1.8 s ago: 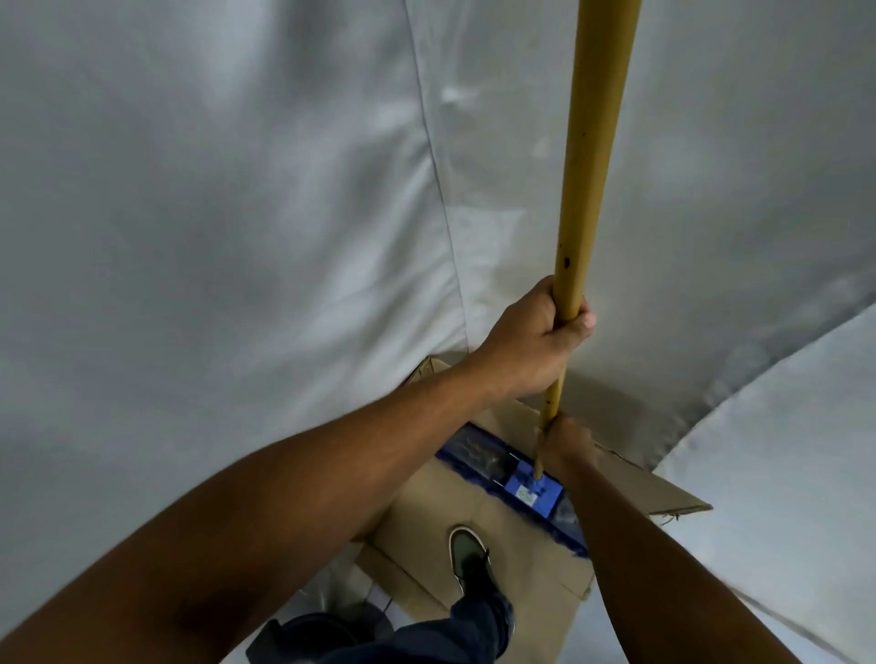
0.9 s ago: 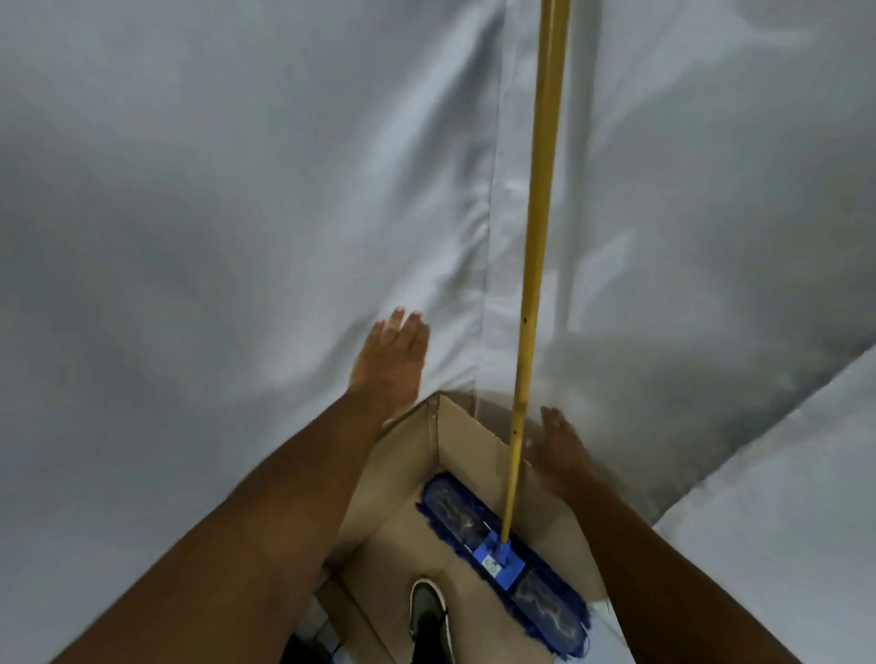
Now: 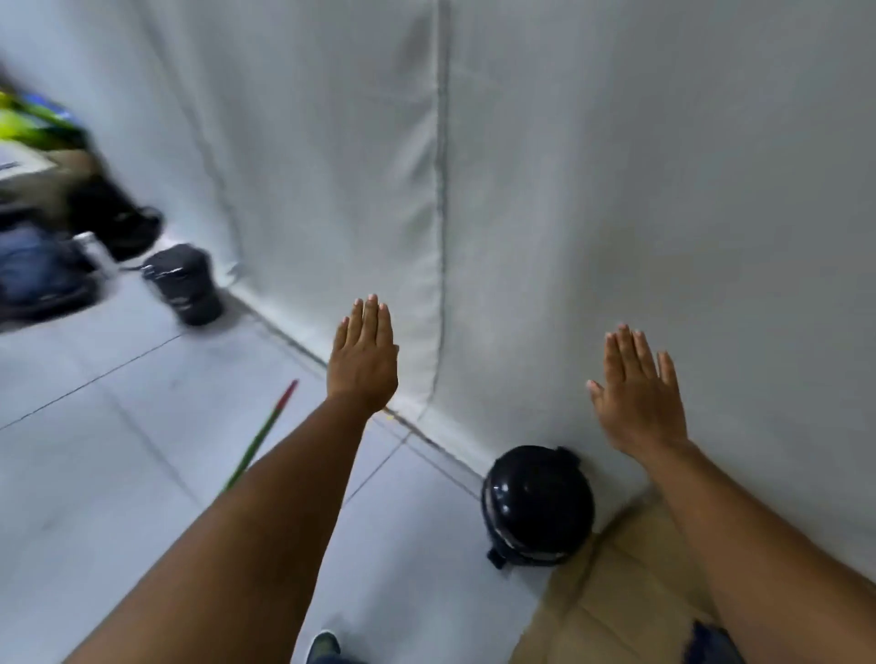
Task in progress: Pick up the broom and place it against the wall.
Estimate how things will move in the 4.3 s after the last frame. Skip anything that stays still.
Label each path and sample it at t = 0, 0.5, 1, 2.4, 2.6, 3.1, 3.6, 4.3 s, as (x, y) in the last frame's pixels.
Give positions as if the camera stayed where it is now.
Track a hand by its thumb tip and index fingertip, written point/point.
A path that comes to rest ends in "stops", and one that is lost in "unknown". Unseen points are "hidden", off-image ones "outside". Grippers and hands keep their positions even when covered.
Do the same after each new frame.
grass broom with green and red handle: (249, 455) (249, 455) (249, 455) (25, 382) outside (162, 306) (414, 442) outside
left hand: (379, 348)/(362, 308) outside outside outside outside (117, 296)/(122, 293) (341, 423)/(360, 417) outside
right hand: (581, 386)/(599, 338) (230, 393)/(224, 354) (175, 359)/(162, 338) (139, 338)/(141, 334) (131, 321)/(134, 317) (230, 332)/(243, 325) (392, 635)/(419, 638) outside

